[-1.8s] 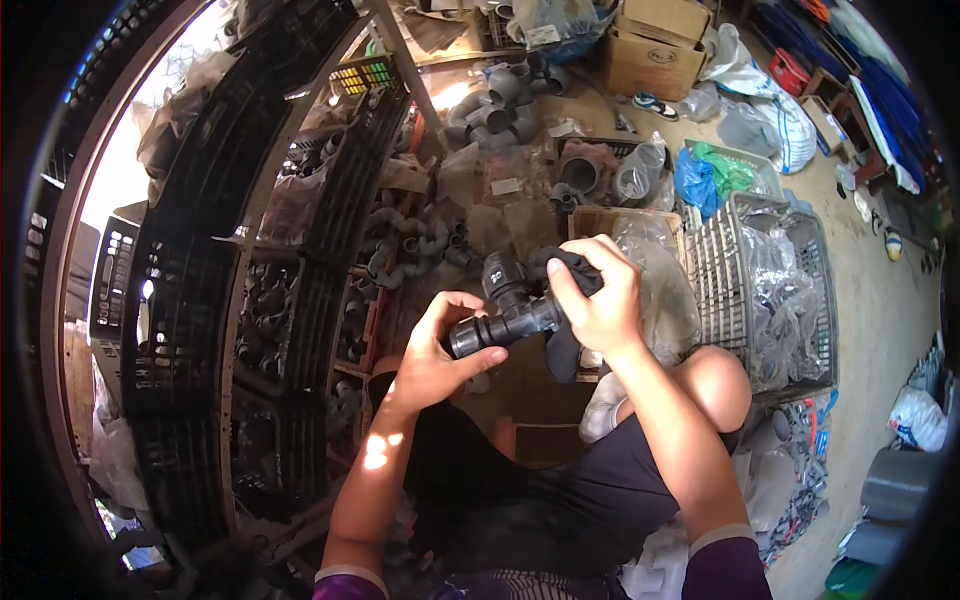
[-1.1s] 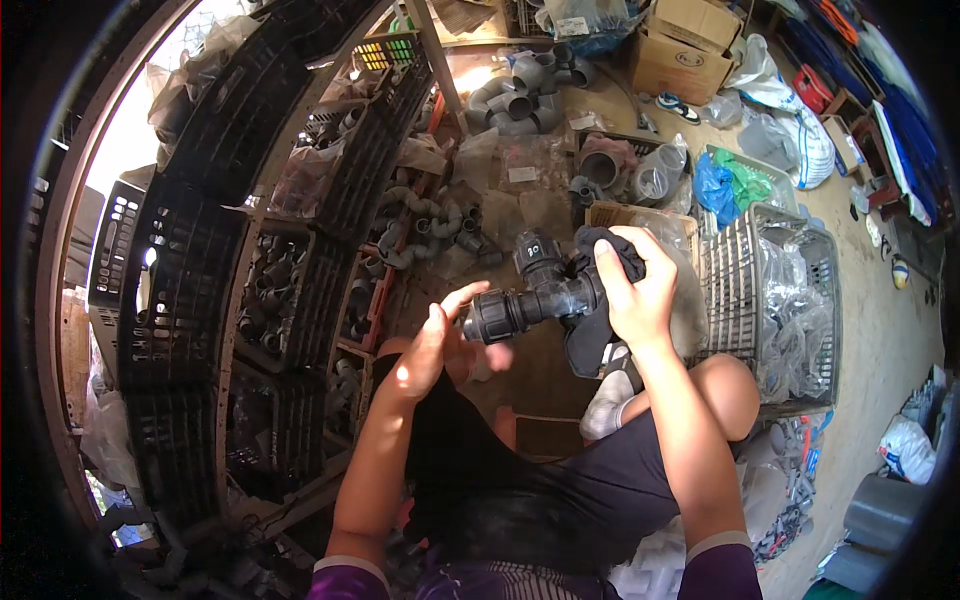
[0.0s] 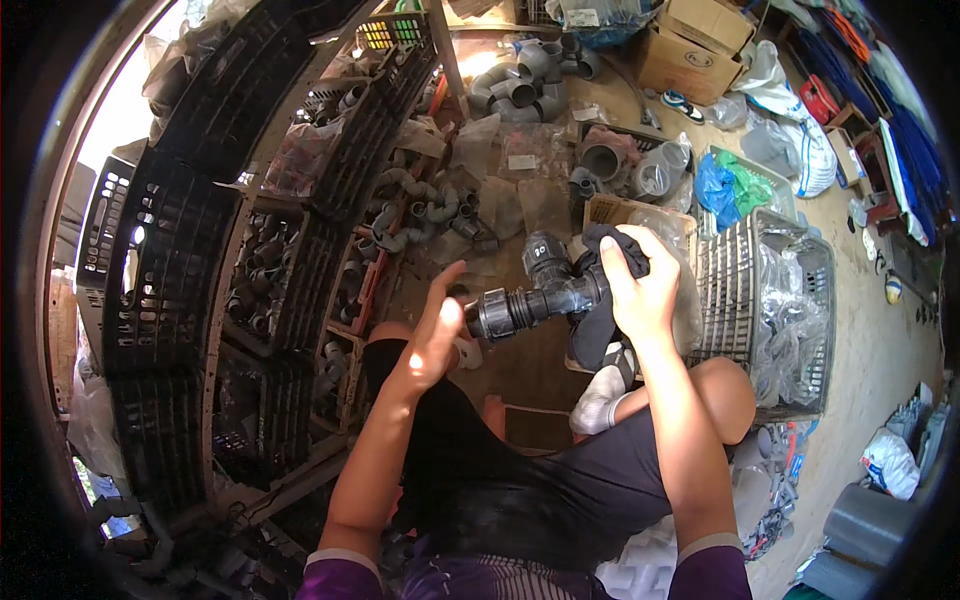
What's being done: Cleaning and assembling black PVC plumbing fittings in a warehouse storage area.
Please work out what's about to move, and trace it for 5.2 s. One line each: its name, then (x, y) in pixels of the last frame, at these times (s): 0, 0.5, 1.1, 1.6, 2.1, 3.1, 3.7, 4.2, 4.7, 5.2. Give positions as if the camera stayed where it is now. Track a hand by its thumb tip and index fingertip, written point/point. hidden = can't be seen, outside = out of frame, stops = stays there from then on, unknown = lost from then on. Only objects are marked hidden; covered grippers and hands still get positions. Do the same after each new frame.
black plastic tee fitting: (562, 294) (575, 287) (585, 295) (565, 292) (554, 296) (543, 295) (547, 295) (557, 301) (554, 295) (539, 289)
black ribbed compression nut: (489, 315) (478, 306) (499, 307) (498, 285) (492, 283) (476, 276) (498, 286) (531, 298) (512, 270) (500, 244)
dark wiping cloth: (602, 300) (611, 299) (621, 308) (579, 327) (563, 334) (565, 331) (565, 325) (577, 326) (556, 337) (556, 330)
left hand: (487, 327)/(455, 259) (457, 291)/(487, 289) (479, 315)/(501, 274) (521, 298)/(506, 250) (501, 280)/(499, 244) (457, 253)/(479, 241) (531, 310)/(478, 249) (565, 328)/(502, 276) (530, 316)/(492, 226) (514, 284)/(451, 198)
right hand: (606, 243)/(613, 235) (620, 238)/(624, 231) (638, 245)/(638, 236) (606, 252)/(597, 258) (583, 259)/(565, 262) (586, 258)/(572, 265) (594, 258)/(580, 255) (594, 268)/(564, 258) (584, 266)/(557, 264) (585, 261)/(569, 260)

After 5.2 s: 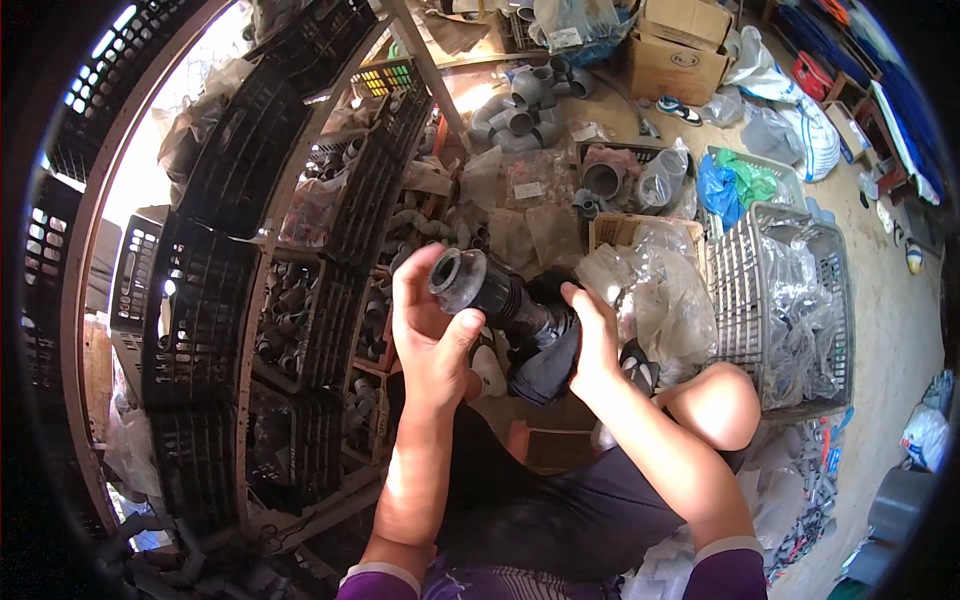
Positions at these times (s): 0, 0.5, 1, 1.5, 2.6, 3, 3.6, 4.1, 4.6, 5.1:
black ribbed compression nut: (470, 282) (473, 289) (478, 288) (466, 284) (479, 292) (476, 288) (478, 290) (483, 296) (477, 291) (481, 299)
left hand: (480, 316)/(427, 245) (476, 317)/(440, 245) (457, 325)/(418, 232) (471, 310)/(407, 239) (468, 316)/(415, 236) (468, 316)/(406, 235) (467, 314)/(408, 242) (469, 322)/(413, 240) (482, 316)/(413, 248) (467, 330)/(428, 241)
right hand: (569, 285)/(554, 286) (576, 283)/(566, 288) (580, 282)/(569, 285) stops

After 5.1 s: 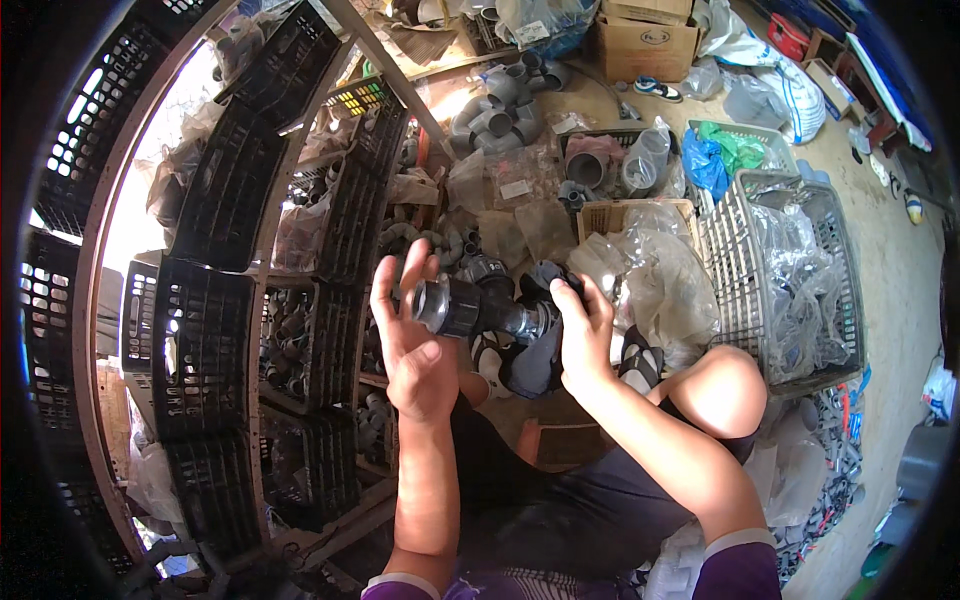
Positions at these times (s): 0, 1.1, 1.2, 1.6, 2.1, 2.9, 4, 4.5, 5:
black plastic tee fitting: (504, 315) (493, 322) (494, 311) (471, 319) (495, 335) (499, 352) (499, 372) (511, 389) (499, 391)
black ribbed compression nut: (446, 306) (443, 287) (457, 265) (453, 269) (491, 282) (495, 298) (481, 320) (485, 334) (480, 325)
dark wiping cloth: (535, 348) (520, 372) (518, 370) (517, 359) (516, 273) (519, 286) (509, 314) stops
left hand: (430, 338)/(393, 255) (472, 350)/(398, 249) (502, 349)/(414, 259) (498, 345)/(429, 283) (515, 359)/(437, 309) (523, 377)/(448, 318) (480, 370)/(475, 323) (476, 369)/(510, 351) (469, 355)/(513, 350)
right hand: (558, 283)/(552, 280) (528, 305)/(510, 315) (526, 306)/(504, 313) (521, 306)/(517, 306) (484, 302)/(524, 235) (499, 317)/(508, 267) (482, 340)/(510, 266) (503, 301)/(515, 288) (485, 343)/(503, 278)

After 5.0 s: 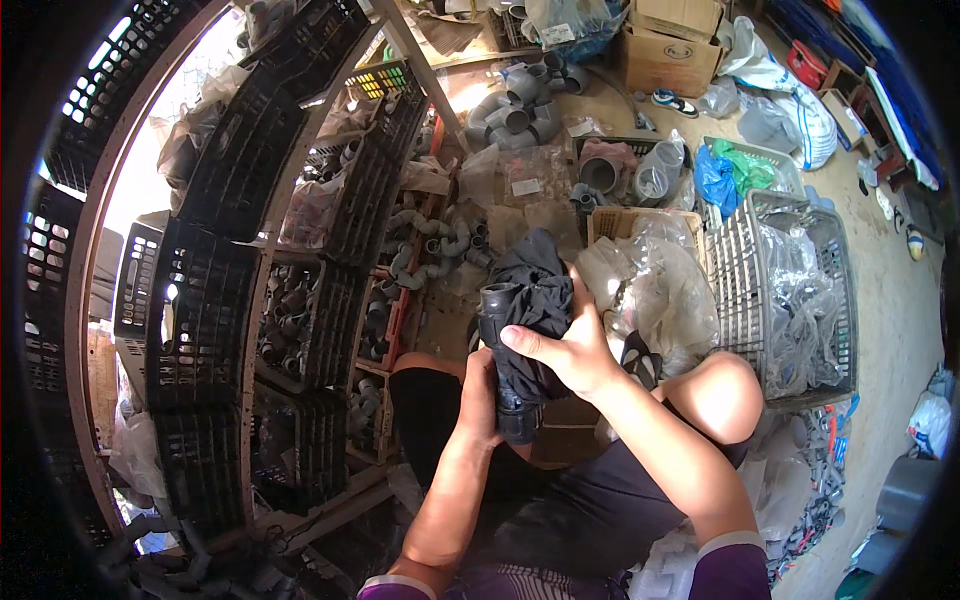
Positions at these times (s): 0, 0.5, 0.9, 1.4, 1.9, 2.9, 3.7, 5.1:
black plastic tee fitting: (513, 381) (505, 374) (511, 375) (512, 383) (505, 381) (502, 378) (500, 382) (497, 399)
black ribbed compression nut: (499, 313) (493, 315) (499, 320) (514, 332) (496, 331) hidden (481, 325) (489, 349)
dark wiping cloth: (535, 300) (534, 300) (524, 301) (552, 284) (532, 306) (508, 317) (516, 303) (547, 341)
left hand: (483, 344)/(526, 342) (550, 392)/(503, 318) (531, 384)/(484, 324) (545, 399)/(521, 334) (523, 386)/(494, 324) (527, 382)/(498, 329) (528, 385)/(500, 348) (488, 394)/(492, 341)
right hand: (510, 330)/(529, 269) (520, 307)/(530, 279) (506, 315)/(521, 279) (545, 283)/(534, 263) (519, 321)/(516, 288) (497, 349)/(502, 318) (491, 331)/(508, 279) (520, 308)/(520, 275)

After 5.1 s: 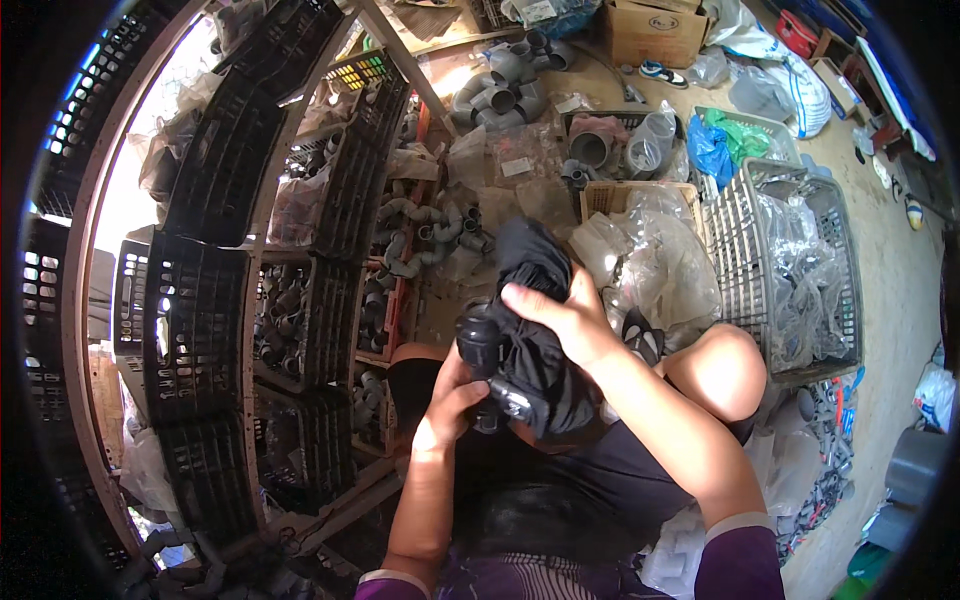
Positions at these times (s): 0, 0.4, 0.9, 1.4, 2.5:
black plastic tee fitting: (494, 387) (495, 383) (486, 374) (491, 361) (487, 350)
black ribbed compression nut: (482, 336) (478, 326) (469, 311) (473, 313) (477, 307)
dark wiping cloth: (540, 325) (524, 310) (531, 308) (526, 304) (504, 291)
left hand: (483, 383)/(485, 327) (491, 374)/(471, 320) (473, 355)/(452, 309) (485, 360)/(455, 311) (491, 349)/(456, 307)
right hand: (509, 292)/(508, 257) (500, 341)/(493, 257) (525, 275)/(517, 240) (494, 321)/(511, 283) (499, 294)/(506, 271)

